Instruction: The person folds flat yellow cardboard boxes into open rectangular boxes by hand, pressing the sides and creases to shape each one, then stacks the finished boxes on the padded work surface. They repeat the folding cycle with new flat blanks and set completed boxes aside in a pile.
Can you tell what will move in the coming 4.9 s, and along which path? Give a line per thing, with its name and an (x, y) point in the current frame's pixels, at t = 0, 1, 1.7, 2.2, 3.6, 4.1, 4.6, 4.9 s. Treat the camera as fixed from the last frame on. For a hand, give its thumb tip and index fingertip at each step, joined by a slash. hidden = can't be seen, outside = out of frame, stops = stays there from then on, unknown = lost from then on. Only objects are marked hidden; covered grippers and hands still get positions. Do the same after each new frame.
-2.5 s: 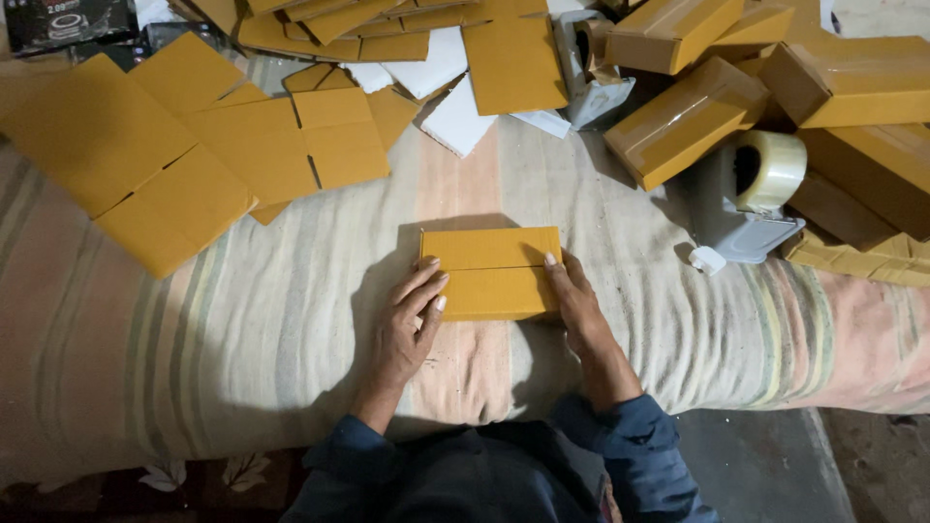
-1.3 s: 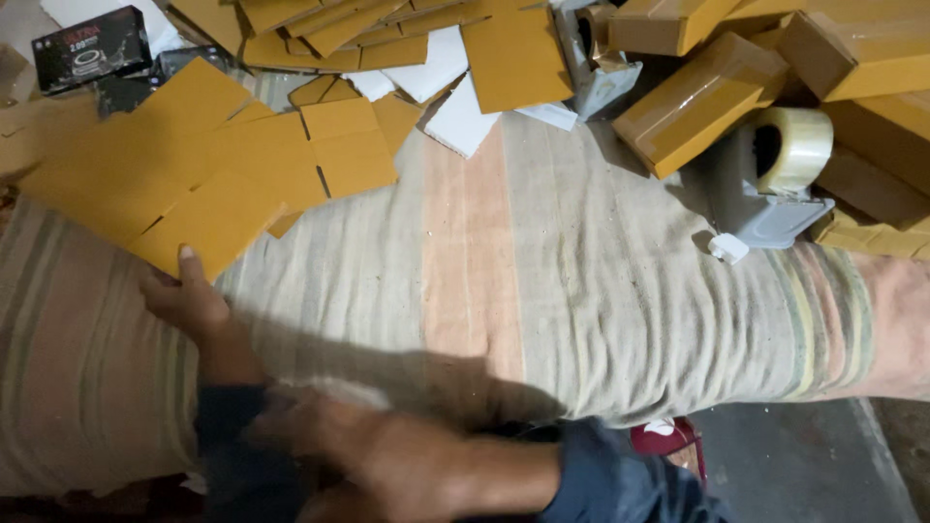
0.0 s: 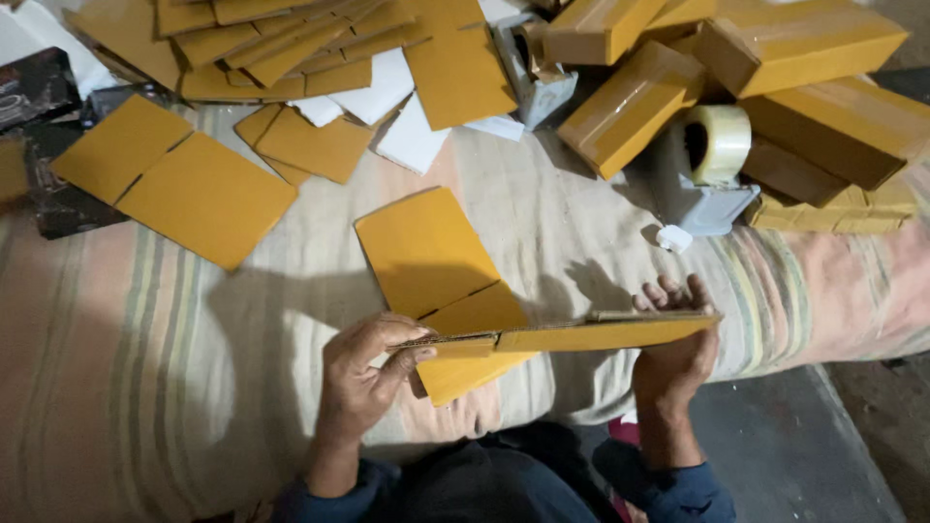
yellow cardboard box blank: (559, 337) (607, 269) (445, 294) (451, 303) (435, 306) (441, 305) (461, 305) (471, 305)
yellow cardboard box blank: (443, 291) (372, 186) (390, 205) stops
left hand: (432, 342)/(420, 330) (266, 183)/(245, 175) (357, 322)/(356, 302) (369, 308)/(397, 269) (387, 366)/(362, 293) (370, 316)/(327, 269) (399, 293)/(404, 270) (359, 310)/(379, 276)
right hand: (711, 314)/(686, 277) (654, 309)/(644, 298) (611, 301)/(608, 278) (501, 310)/(522, 252) (528, 354)/(476, 260) (499, 282)/(531, 226) (498, 281)/(520, 243) (378, 327)/(396, 262)

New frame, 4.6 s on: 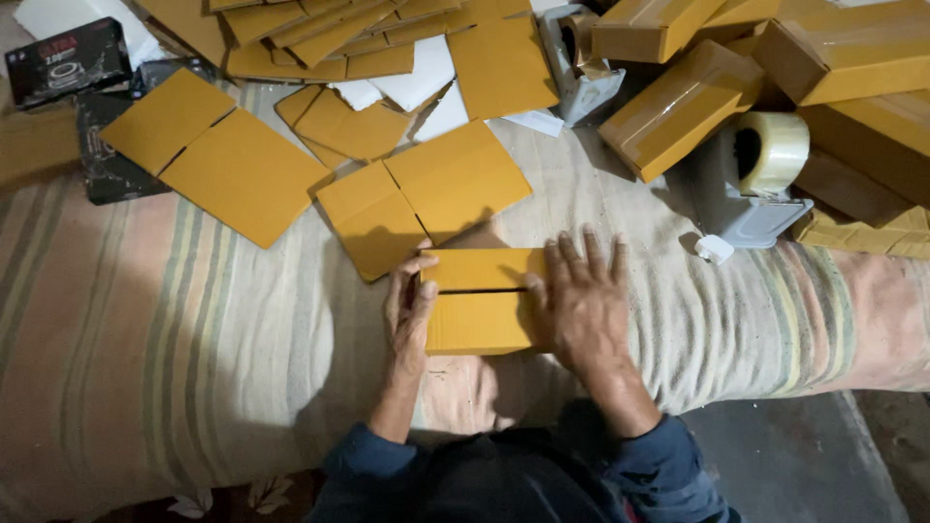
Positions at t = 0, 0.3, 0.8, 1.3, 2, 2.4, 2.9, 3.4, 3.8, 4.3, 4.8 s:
yellow cardboard box blank: (487, 301) (495, 302) (485, 308) (491, 302) (474, 307) (495, 308) (489, 305) (493, 318) (507, 250) (497, 256) (512, 256)
left hand: (425, 283)/(431, 261) (384, 297)/(406, 265) (405, 304)/(415, 274) (476, 305)/(467, 263) (429, 274)/(408, 238) (517, 276)/(504, 238) (450, 273)/(438, 254) (440, 308)/(417, 269) (470, 317)/(473, 297) (475, 300)/(442, 286) (474, 318)/(448, 302)
right hand: (526, 279)/(551, 242) (402, 315)/(424, 252) (494, 280)/(534, 232) (474, 311)/(487, 251) (509, 303)/(533, 249) (530, 304)/(550, 250) (466, 288)/(474, 241) (545, 308)/(563, 269) (560, 279)/(577, 234) (547, 293)/(567, 272) (519, 298)/(527, 221)

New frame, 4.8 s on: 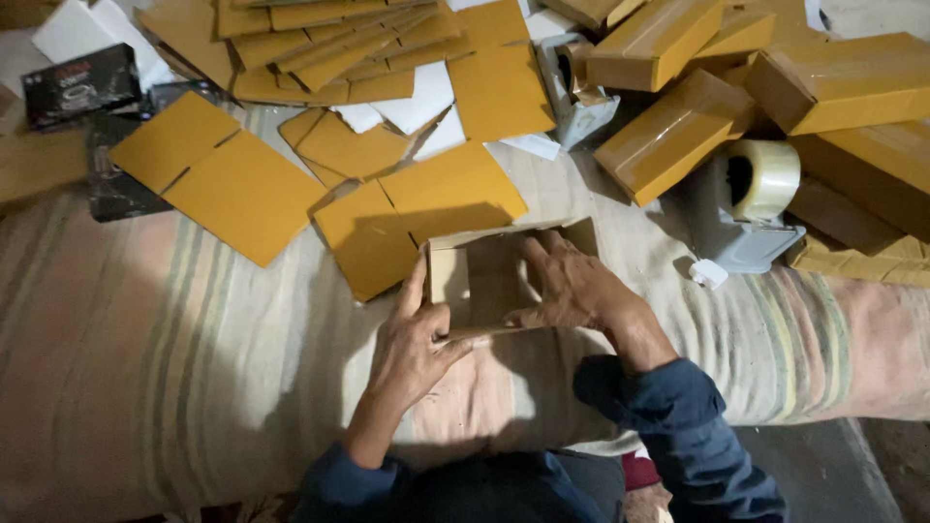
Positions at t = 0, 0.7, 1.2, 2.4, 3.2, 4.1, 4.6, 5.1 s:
yellow cardboard box blank: (509, 276) (502, 260) (501, 262) (489, 285) (494, 315) stops
left hand: (469, 338)/(444, 322) (478, 298)/(466, 259) (478, 324)/(474, 299) (464, 271)/(446, 236) (420, 322)/(422, 297) (462, 304)/(448, 270) (440, 291)/(423, 253) (456, 290)/(437, 251)
right hand: (515, 318)/(524, 242) (549, 217)/(566, 213) (562, 225)/(543, 223) (489, 257)/(510, 243) (527, 280)/(549, 243) (517, 281)/(542, 244) (542, 288)/(566, 249) (545, 285)/(570, 251)

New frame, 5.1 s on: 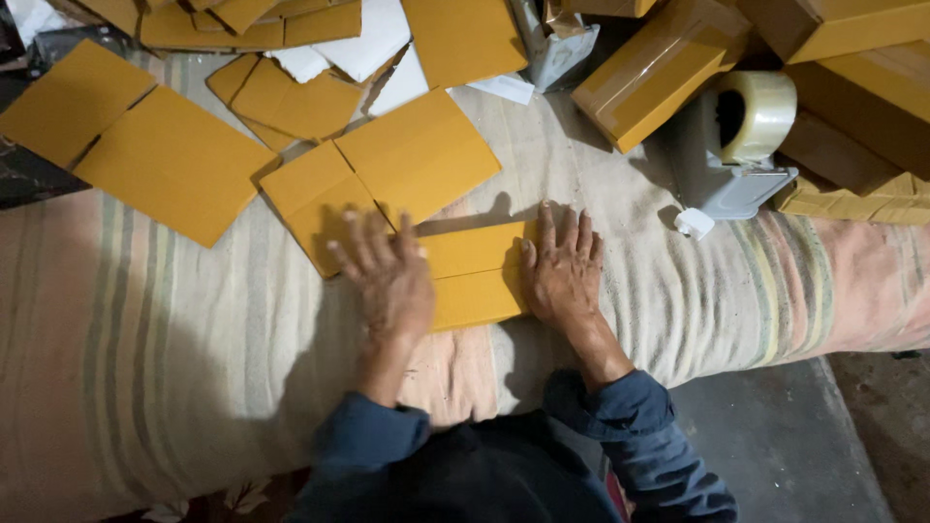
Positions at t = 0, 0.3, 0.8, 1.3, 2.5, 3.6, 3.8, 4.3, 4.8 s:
left hand: (430, 254)/(406, 212) (493, 244)/(475, 201) (449, 245)/(431, 217) (459, 248)/(451, 233) (453, 317)/(432, 253) (445, 290)/(394, 236) (447, 297)/(397, 238) (434, 337)/(417, 267) (399, 304)/(396, 278)
right hand: (525, 242)/(549, 204) (525, 240)/(549, 202) (462, 242)/(482, 215) (476, 233)/(490, 221) (514, 303)/(530, 236) (509, 279)/(541, 226) (513, 285)/(547, 227) (521, 322)/(514, 267) (397, 282)/(396, 239)

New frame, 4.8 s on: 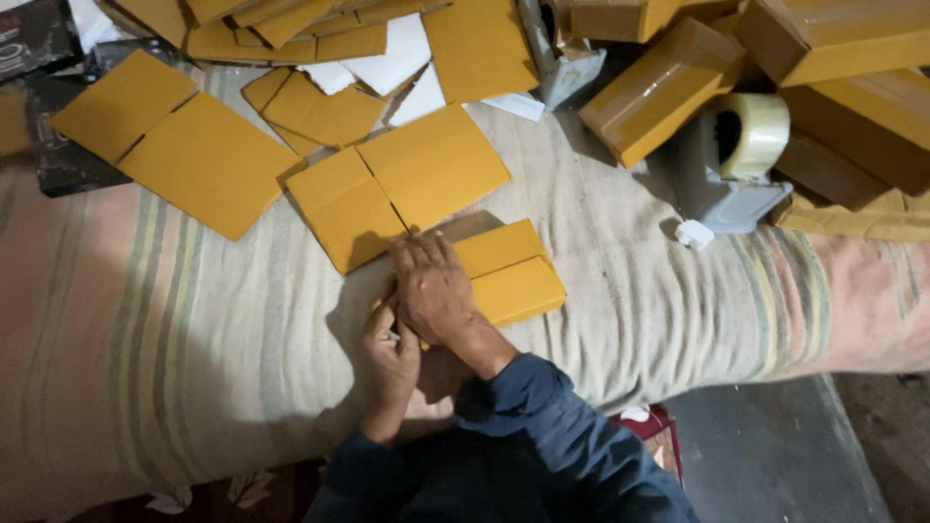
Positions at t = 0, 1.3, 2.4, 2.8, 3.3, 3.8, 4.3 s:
left hand: (409, 305)/(407, 280) (477, 259)/(471, 243) (463, 263)/(448, 256) (454, 278)/(427, 244) (435, 267)/(404, 230) (445, 259)/(407, 220) (454, 275)/(436, 238)
right hand: (407, 286)/(408, 245) (500, 235)/(510, 231) (473, 247)/(489, 233) (505, 248)/(528, 213) (498, 251)/(520, 204) (486, 248)/(506, 203) (470, 264)/(481, 221)

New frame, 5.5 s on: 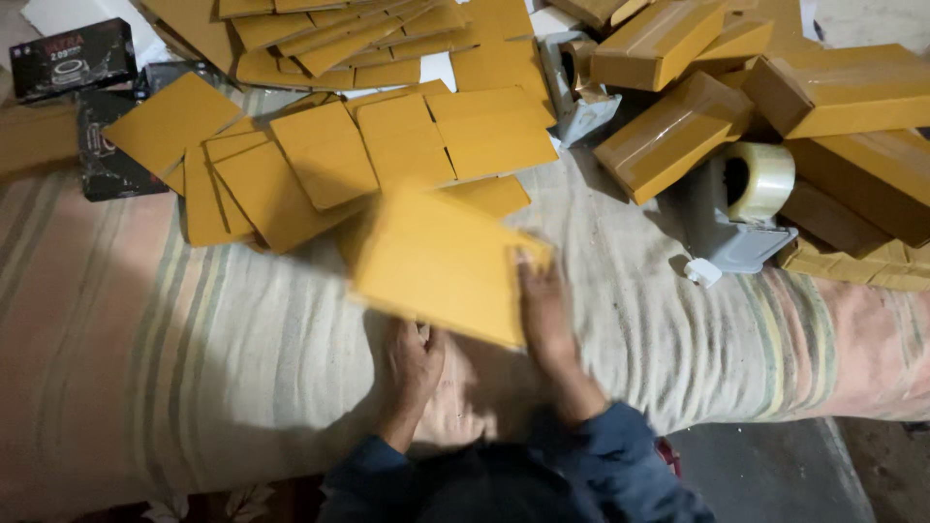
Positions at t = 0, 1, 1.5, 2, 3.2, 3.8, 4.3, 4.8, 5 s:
yellow cardboard box blank: (453, 137) (454, 140) (513, 276) (495, 274) (510, 282) (513, 292) (507, 294) stops
left hand: (435, 310)/(422, 288) (393, 157)/(418, 175) (340, 347)/(363, 387) (424, 268)/(401, 250) (439, 215)/(463, 185) (464, 250)/(464, 218) (453, 263)/(466, 257) (435, 259)/(437, 245) (433, 258)/(436, 244)
right hand: (517, 264)/(520, 241) (481, 332)/(483, 317) (631, 311)/(665, 293) (588, 245)/(598, 230) (595, 282)/(581, 249) (604, 303)/(596, 246) (499, 291)/(536, 244) (498, 268)/(523, 223) (503, 260)/(535, 221)

